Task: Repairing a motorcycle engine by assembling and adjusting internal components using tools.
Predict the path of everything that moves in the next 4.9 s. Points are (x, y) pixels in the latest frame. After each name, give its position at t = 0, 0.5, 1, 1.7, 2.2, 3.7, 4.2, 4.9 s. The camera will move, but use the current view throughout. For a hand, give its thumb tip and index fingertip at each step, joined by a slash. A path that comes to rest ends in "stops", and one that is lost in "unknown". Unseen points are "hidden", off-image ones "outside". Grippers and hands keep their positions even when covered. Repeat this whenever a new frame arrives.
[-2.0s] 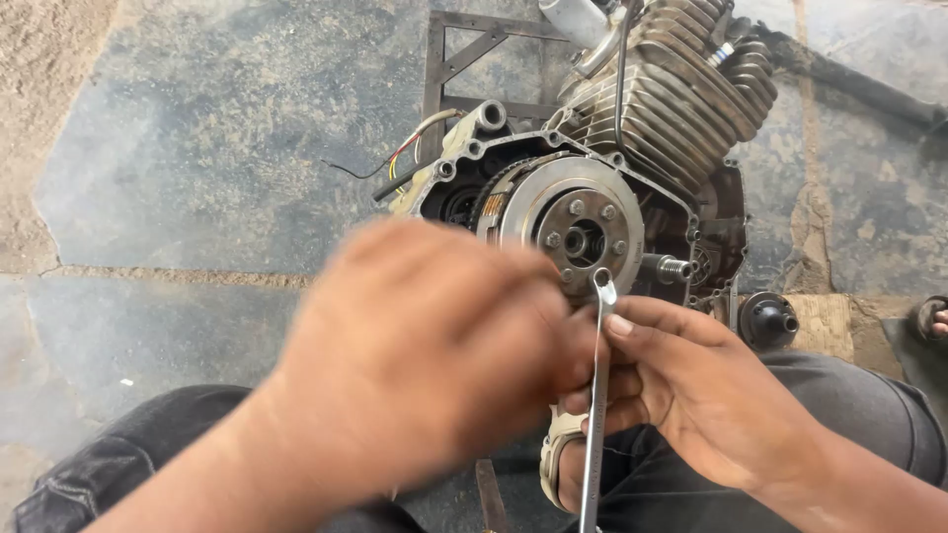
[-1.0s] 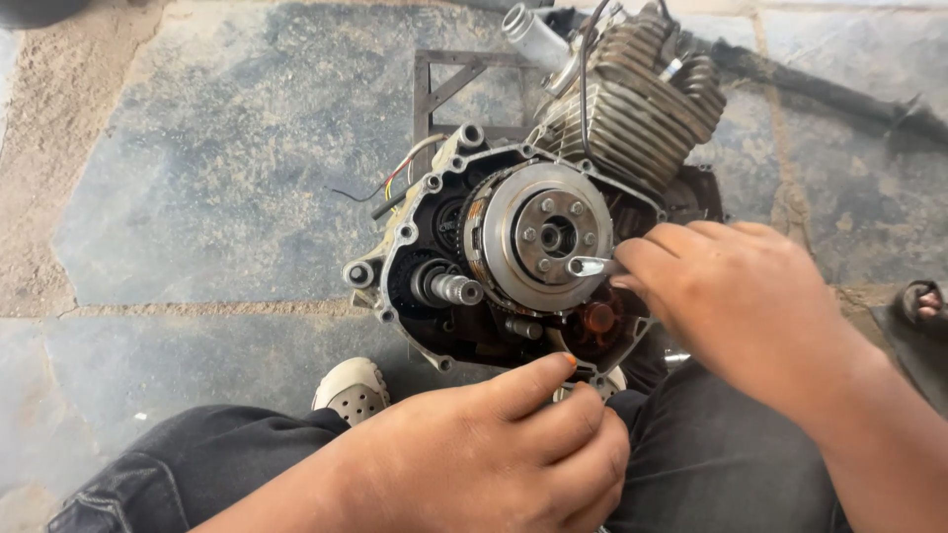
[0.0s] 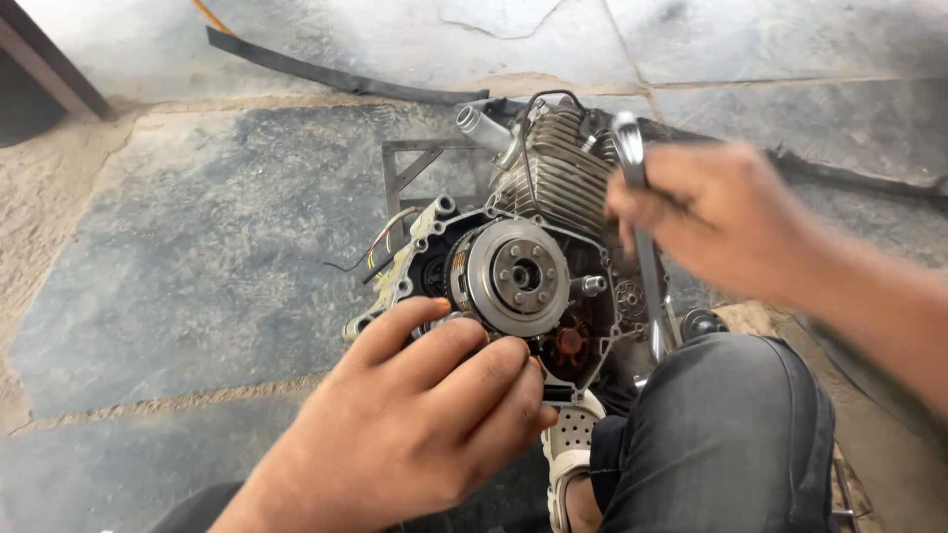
silver ring spanner: (643, 237) (566, 403) (566, 418) (577, 252) (627, 244) (585, 206) (570, 317) (549, 328)
left hand: (547, 416)/(527, 381) (602, 477)/(599, 511) (618, 499)/outside (623, 532)/(626, 503) (595, 528)/(602, 519) (530, 357)/(513, 323) (517, 359)/(501, 326) (468, 340)/(453, 328)
right hand: (622, 211)/(621, 225) (555, 327)/(542, 359) (553, 356)/(551, 387) (606, 241)/(592, 235) (660, 256)/(651, 231) (591, 181)/(573, 182) (553, 334)/(564, 316) (552, 353)/(544, 322)

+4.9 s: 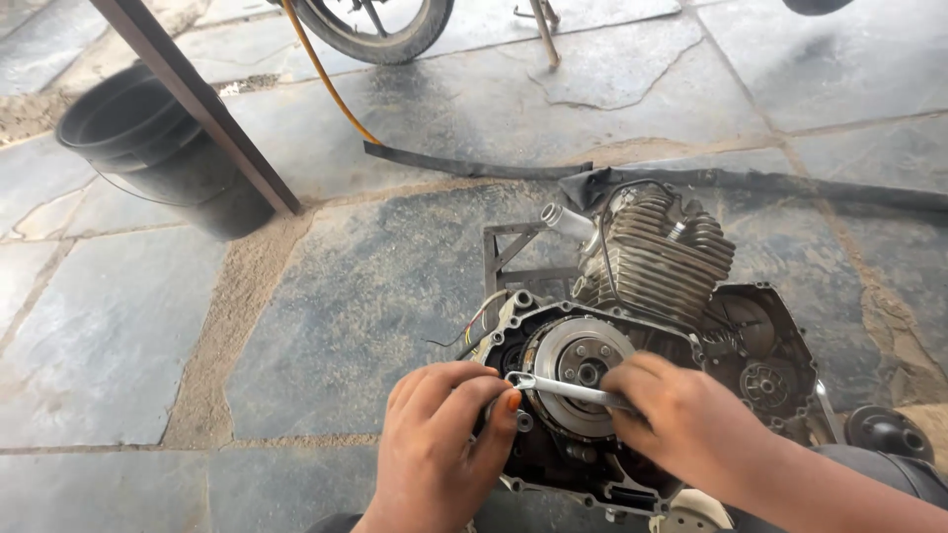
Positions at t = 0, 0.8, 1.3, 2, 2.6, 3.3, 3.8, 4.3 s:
left hand: (513, 399)/(500, 386) (504, 411)/(489, 400) (505, 412)/(488, 403) (508, 415)/(493, 408) (512, 420)/(497, 410) (513, 422)/(498, 412) (520, 425)/(504, 415) (520, 418)/(506, 406)

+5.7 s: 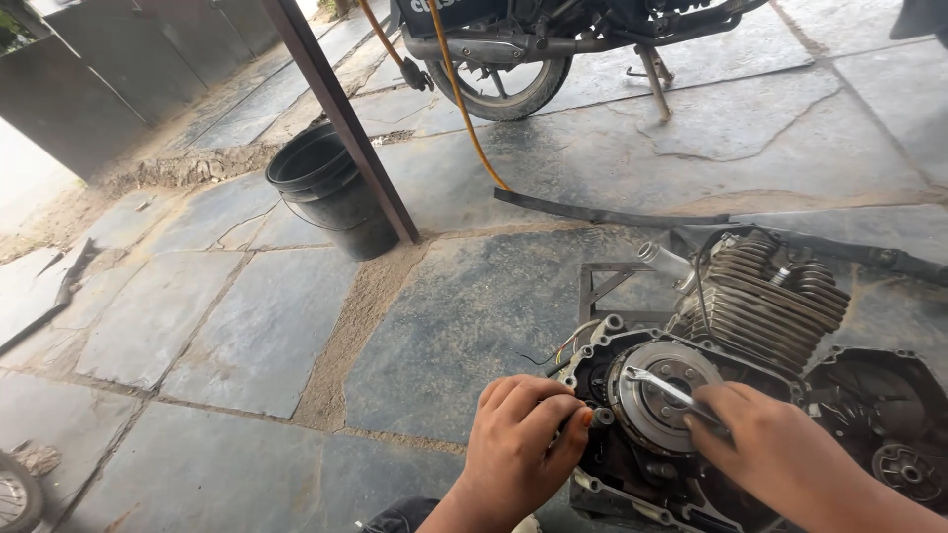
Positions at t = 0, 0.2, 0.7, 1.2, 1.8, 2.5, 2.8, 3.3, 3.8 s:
silver ring spanner: (702, 415) (688, 411) (722, 388) (744, 424) (665, 525) (748, 403) (636, 300) (814, 428) (680, 488)
left hand: (589, 413)/(577, 411) (592, 419)/(581, 412) (629, 415)/(609, 411) (580, 420)/(569, 406) (601, 408)/(586, 391) (606, 415)/(591, 397) (617, 425)/(601, 409) (597, 433)/(575, 422) (600, 436)/(571, 426)
right hand: (685, 431)/(693, 398) (672, 428)/(688, 405) (729, 409)/(735, 381) (712, 434)/(702, 437) (666, 487)/(652, 488) (732, 420)/(728, 414) (660, 362)/(654, 340) (798, 407)/(783, 409) (695, 421)/(670, 436)

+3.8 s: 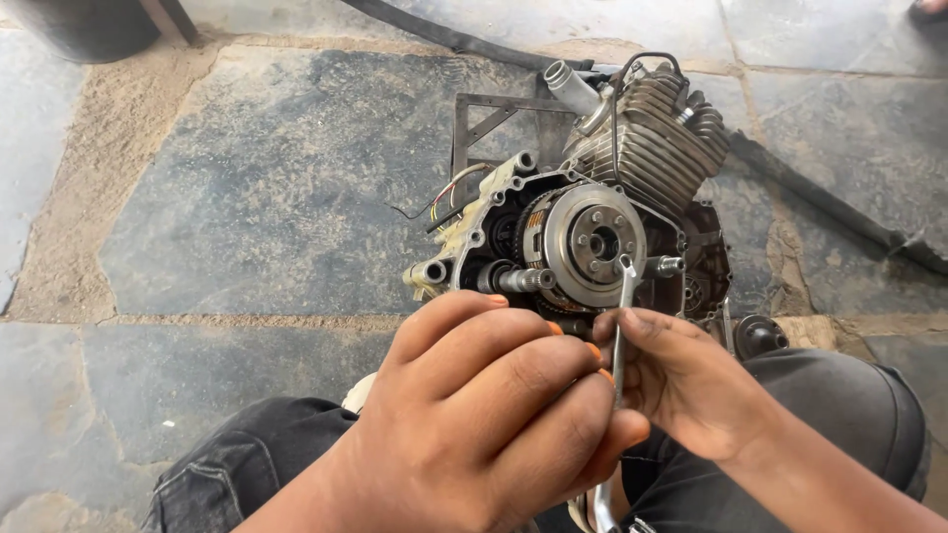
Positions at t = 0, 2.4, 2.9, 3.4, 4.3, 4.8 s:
silver ring spanner: (616, 388) hidden (607, 347) (635, 382) (529, 251) (572, 395)
right hand: (635, 316)/(606, 333) (583, 307)/(573, 302) (629, 367)/(637, 315) (647, 402)/(630, 406) (564, 254)/(542, 244) (516, 497)/(513, 497)

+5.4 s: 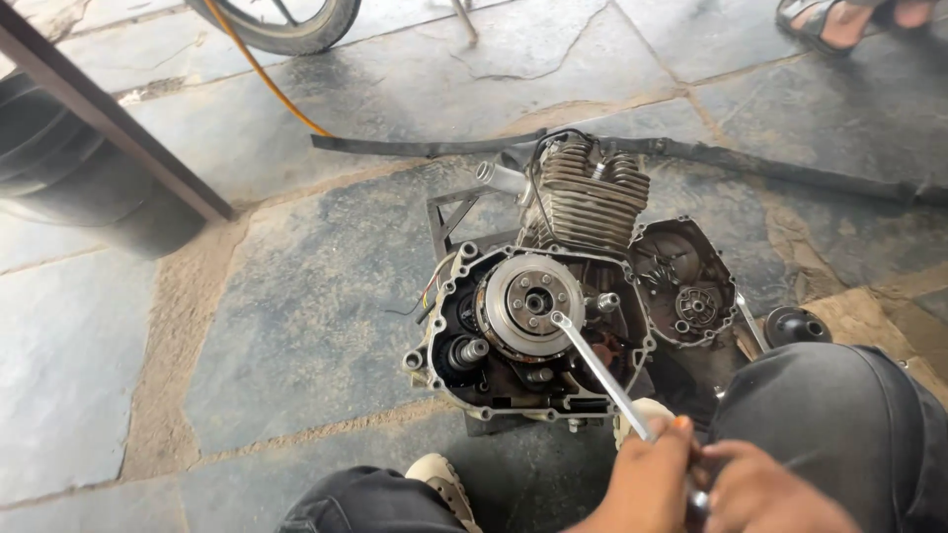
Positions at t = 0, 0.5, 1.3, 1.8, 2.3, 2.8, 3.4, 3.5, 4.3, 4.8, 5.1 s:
silver ring spanner: (622, 404) (619, 329) (607, 322) (618, 321) (611, 337) (599, 336) (616, 355) (620, 339) (602, 320) (601, 319) (597, 326)
left hand: (678, 426)/(691, 453) (703, 314)/(689, 297) (593, 491)/(573, 473) (535, 400)/(514, 376) (564, 356)/(541, 337) (546, 346)/(523, 317) (563, 351)/(537, 316) (567, 349)/(538, 320) (568, 355)/(541, 328) (570, 355)/(547, 326) (574, 354)/(558, 327)
right hand: outside/(741, 527) (574, 332)/(593, 316) (557, 340)/(548, 319) (559, 348)/(559, 316) (566, 358)/(552, 334) (559, 361)/(547, 335) (579, 366)/(555, 332) (580, 360)/(563, 326) (580, 338)/(577, 314) (586, 328)/(583, 299) (602, 308)/(595, 285)

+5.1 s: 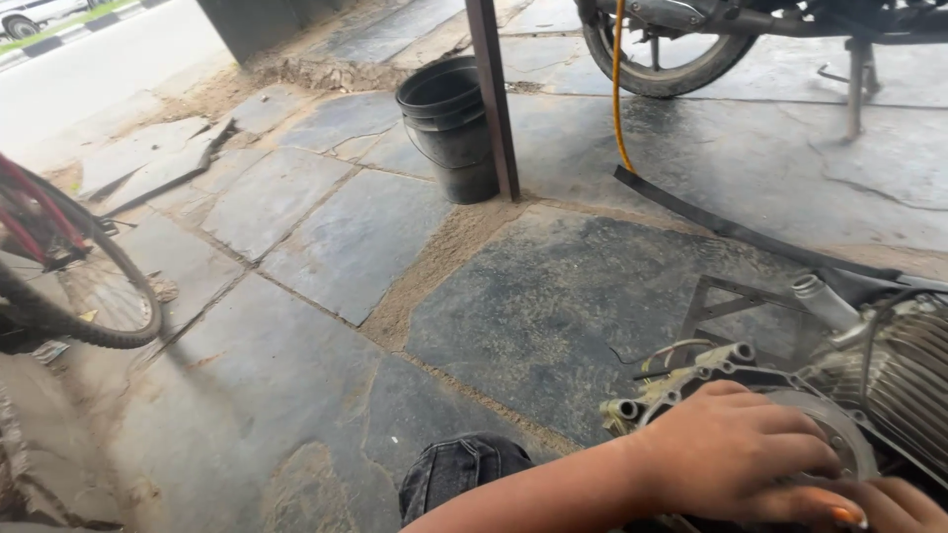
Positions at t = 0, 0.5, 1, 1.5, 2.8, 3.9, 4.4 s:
silver ring spanner: (840, 517) (823, 524) (804, 532) outside outside (847, 525) outside
left hand: (819, 521)/(807, 480) (796, 526)/(783, 488) (770, 502)/(756, 467) (754, 491)/(734, 460) (755, 490)/(739, 462) (768, 507)/(747, 478) (763, 515)/(741, 484)
right hand: (852, 503)/(860, 472) (798, 518)/(796, 484) (756, 514)/(760, 475) (769, 513)/(763, 473) (782, 510)/(783, 475) (771, 505)/(779, 469) (773, 529)/(758, 486)

